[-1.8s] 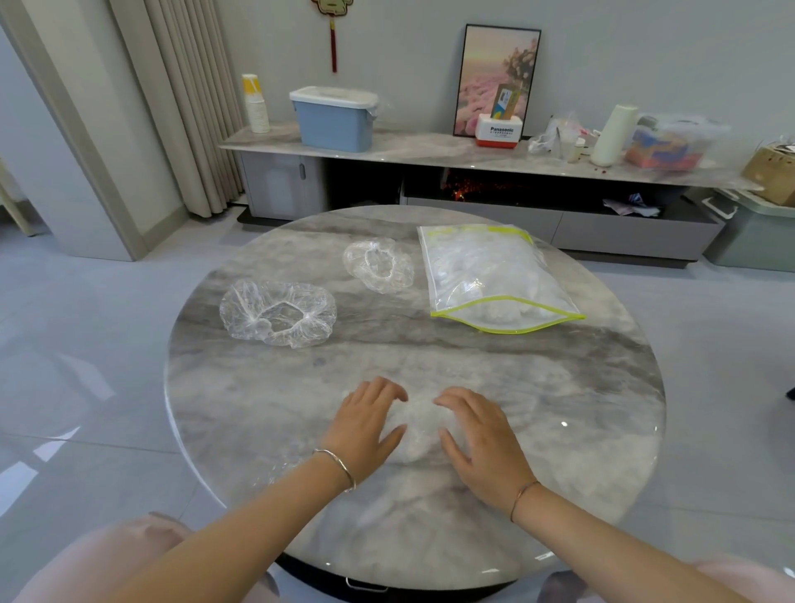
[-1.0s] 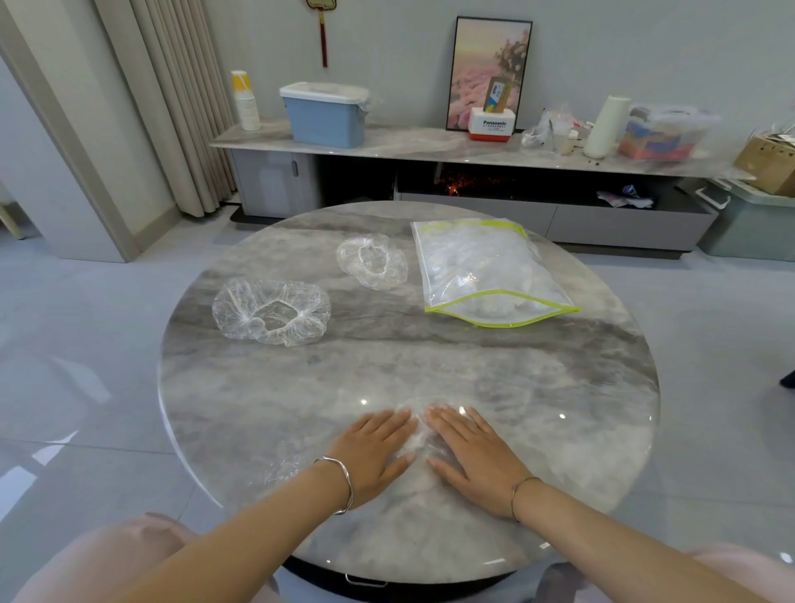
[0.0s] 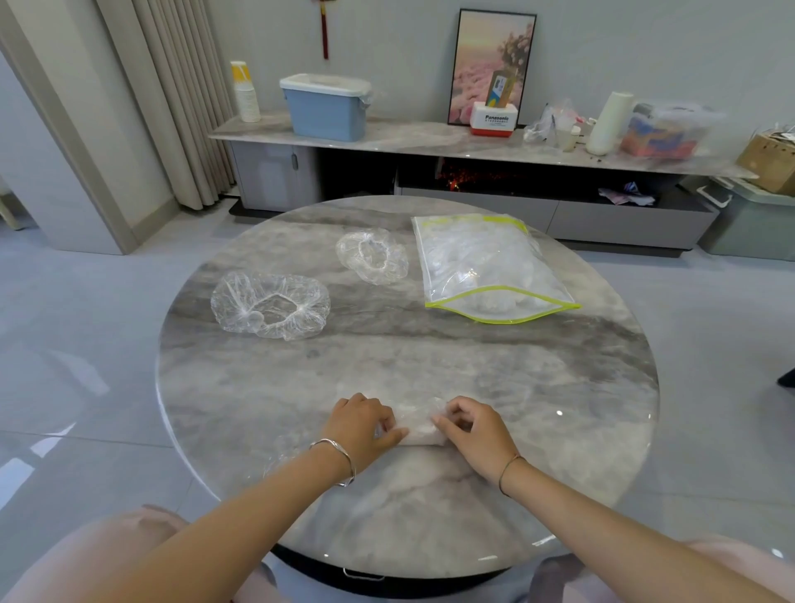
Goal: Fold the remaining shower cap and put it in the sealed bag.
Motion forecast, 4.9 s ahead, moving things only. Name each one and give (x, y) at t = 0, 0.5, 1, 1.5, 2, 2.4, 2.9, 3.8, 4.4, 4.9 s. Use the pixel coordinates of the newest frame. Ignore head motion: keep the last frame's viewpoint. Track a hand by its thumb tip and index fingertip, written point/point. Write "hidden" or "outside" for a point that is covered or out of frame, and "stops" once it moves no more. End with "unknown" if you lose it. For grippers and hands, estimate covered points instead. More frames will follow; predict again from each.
clear plastic shower cap: (417, 421) (422, 420) (410, 414) (404, 425) (406, 412) (412, 405) (443, 357) hidden hidden hidden
clear plastic shower cap: (271, 305) (271, 305) (271, 305) (271, 305) (271, 305) (271, 305) (271, 305) (271, 305) (271, 305) (319, 324)
left hand: (408, 424)/(392, 427) (400, 438)/(420, 428) (393, 414)/(408, 404) (406, 459)/(407, 404) (396, 399)/(387, 404) (416, 396)/(393, 378) (432, 349)/(430, 358) (478, 296)/(486, 291) (433, 292)/(414, 265) (365, 362)/(335, 334)
right hand: (429, 417)/(442, 425) (429, 420)/(450, 406) (417, 448)/(418, 434) (417, 460)/(416, 433) (416, 410)/(425, 412) (419, 410)/(434, 394) (445, 358)/(442, 356) (518, 324)/(508, 321) (510, 327)/(511, 306) (474, 374)/(456, 340)

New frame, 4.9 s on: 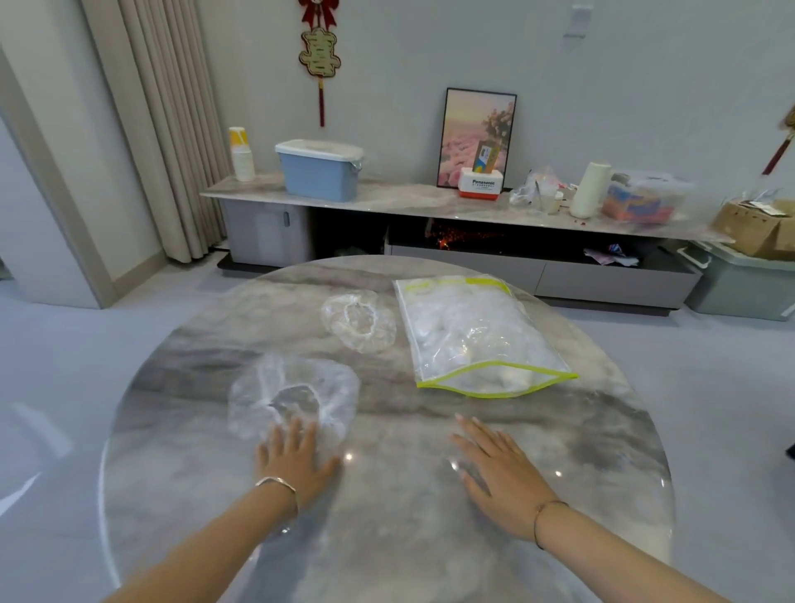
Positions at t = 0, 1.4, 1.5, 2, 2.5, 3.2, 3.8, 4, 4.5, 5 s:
clear plastic shower cap: (294, 400) (397, 509) (399, 508) (413, 512) (399, 507) (405, 503) (388, 505) (396, 512) (396, 519) (402, 527)
left hand: (343, 448)/(312, 412) (345, 501)/(342, 518) (343, 496)/(340, 513) (388, 522)/(408, 485) (369, 542)/(383, 494) (377, 543)/(375, 514) (384, 519)/(374, 470) (376, 551)/(391, 496) (395, 567)/(399, 492) (367, 588)/(403, 526)
right hand: (465, 470)/(445, 423) (442, 493)/(459, 514) (446, 491)/(459, 510) (446, 483)/(456, 486) (397, 596)/(394, 513) (429, 517)/(447, 542) (402, 529)/(399, 510) (411, 521)/(405, 480) (403, 555)/(390, 507) (415, 585)/(403, 518)

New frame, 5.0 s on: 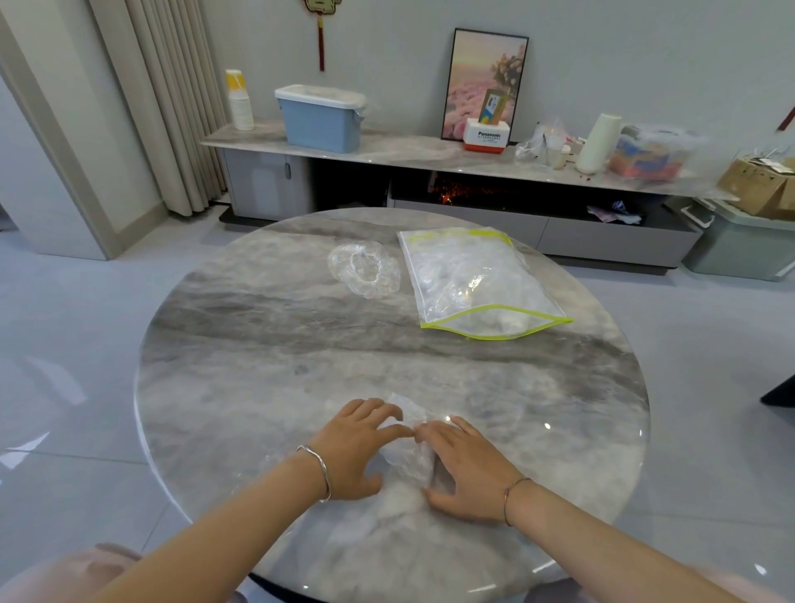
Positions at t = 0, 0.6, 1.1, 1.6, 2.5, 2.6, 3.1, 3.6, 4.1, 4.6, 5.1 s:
clear plastic shower cap: (409, 441) (416, 431) (429, 433) (403, 427) (396, 421) (397, 416) (461, 351) hidden hidden hidden hidden
clear plastic shower cap: (365, 269) (365, 269) (365, 269) (365, 269) (365, 269) (365, 269) (365, 269) (365, 269) (368, 271) (367, 344) (407, 434)
left hand: (379, 486)/(410, 440) (414, 444)/(396, 433) (423, 461)/(426, 431) (404, 458)/(402, 437) (393, 429)/(382, 399) (397, 418)/(389, 408) (434, 357)/(429, 351) (469, 321)/(461, 284) (393, 302)/(383, 288) (383, 377)/(387, 372) (367, 506)/(386, 437)
right hand: (420, 484)/(410, 434) (428, 426)/(449, 445) (432, 426)/(449, 412) (417, 456)/(404, 416) (401, 429)/(410, 421) (401, 419)/(411, 415) (468, 356)/(475, 352) (482, 329)/(481, 309) (487, 319)/(484, 303) (466, 397)/(444, 354) (449, 473)/(427, 445)

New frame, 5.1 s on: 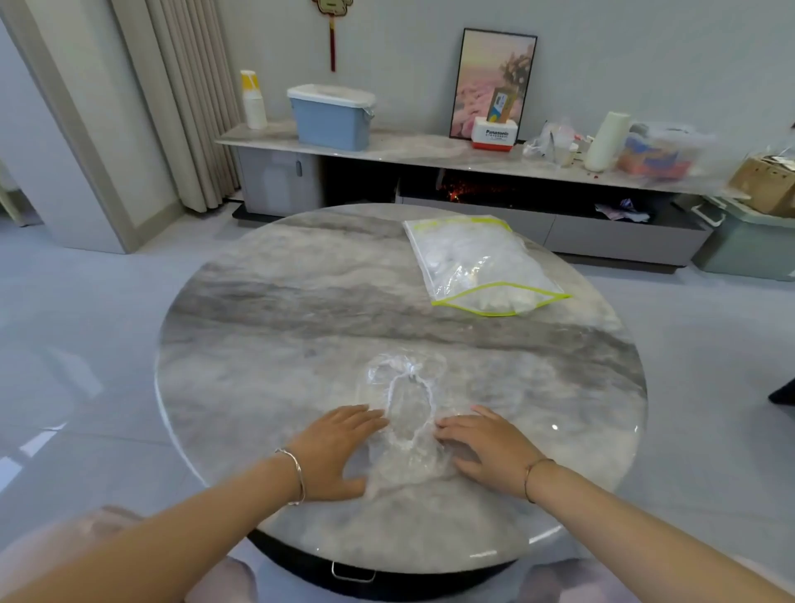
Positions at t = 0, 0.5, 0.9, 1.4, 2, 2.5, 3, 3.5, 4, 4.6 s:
clear plastic shower cap: (409, 413) (418, 412) (418, 416) (423, 414) (427, 417) (422, 405) (422, 393) (405, 411) (412, 413) (404, 428)
left hand: (370, 476)/(389, 415) (385, 432)/(374, 436) (372, 402)/(362, 420) (408, 432)/(425, 392) (415, 426)/(415, 410) (398, 424)/(400, 410) (407, 447)/(411, 407) (394, 404)/(385, 415) (396, 434)/(408, 398) (379, 432)/(407, 420)
right hand: (449, 449)/(428, 424) (465, 405)/(467, 432) (464, 404)/(468, 425) (436, 411)/(436, 381) (434, 427)/(438, 385) (423, 457)/(415, 417) (442, 424)/(432, 426) (418, 427)/(411, 395) (423, 446)/(411, 401) (408, 468)/(420, 438)

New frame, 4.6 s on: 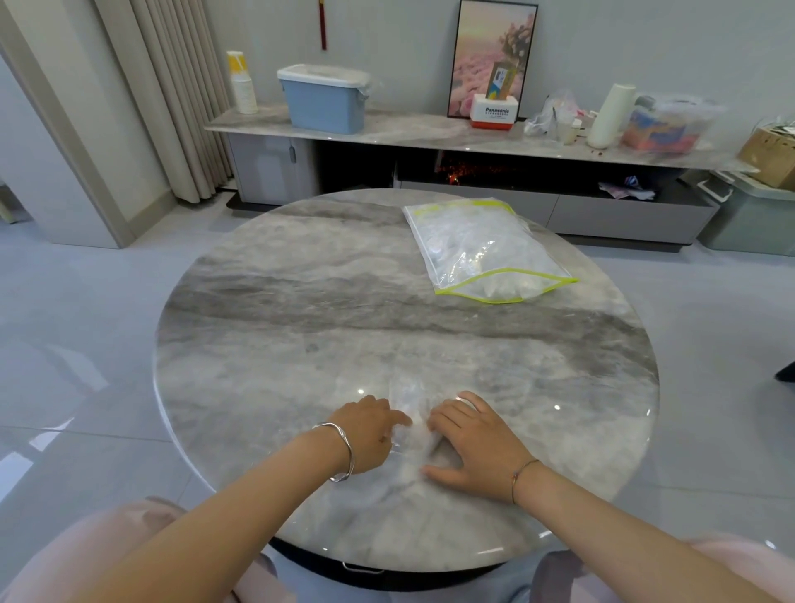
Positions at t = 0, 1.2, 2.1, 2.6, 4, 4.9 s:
clear plastic shower cap: (412, 423) (432, 411) (415, 417) (412, 405) hidden hidden
clear zip bag with green seal: (481, 249) (481, 249) (481, 249) (481, 249) (481, 249) (451, 258)
left hand: (387, 428)/(415, 414) (416, 412)/(431, 399) (404, 420)/(414, 409) (409, 413)/(397, 397) (446, 279)/(413, 278) (406, 303)/(408, 298)
right hand: (418, 465)/(429, 432) (435, 406)/(458, 411) (416, 448)/(415, 416) (426, 406)/(432, 418) (496, 304)/(493, 287) (471, 294)/(468, 278)

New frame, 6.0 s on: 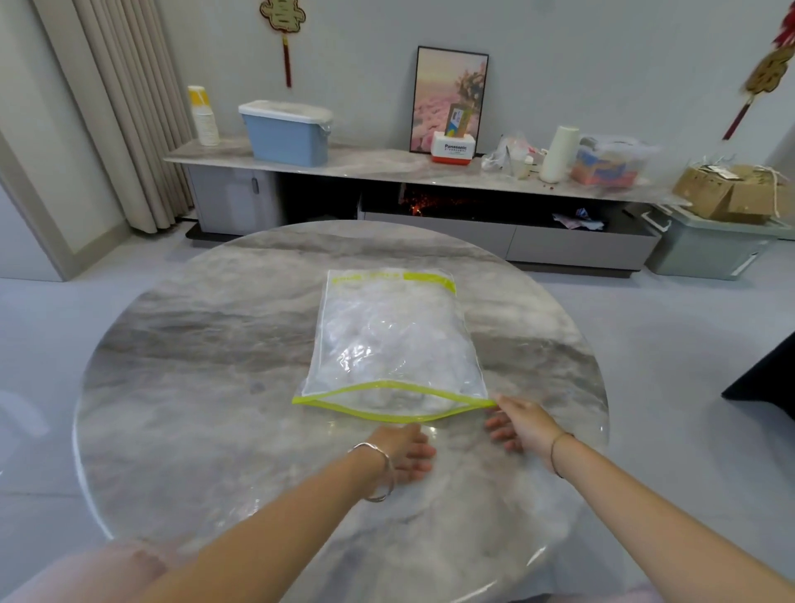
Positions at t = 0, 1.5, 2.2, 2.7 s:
left hand: (420, 423)/(430, 441) (436, 402)/(425, 412) (371, 395)/(372, 407) (378, 396)/(378, 410)
right hand: (496, 395)/(489, 412) (476, 407)/(480, 423) (475, 393)/(477, 403) (471, 399)/(479, 409)

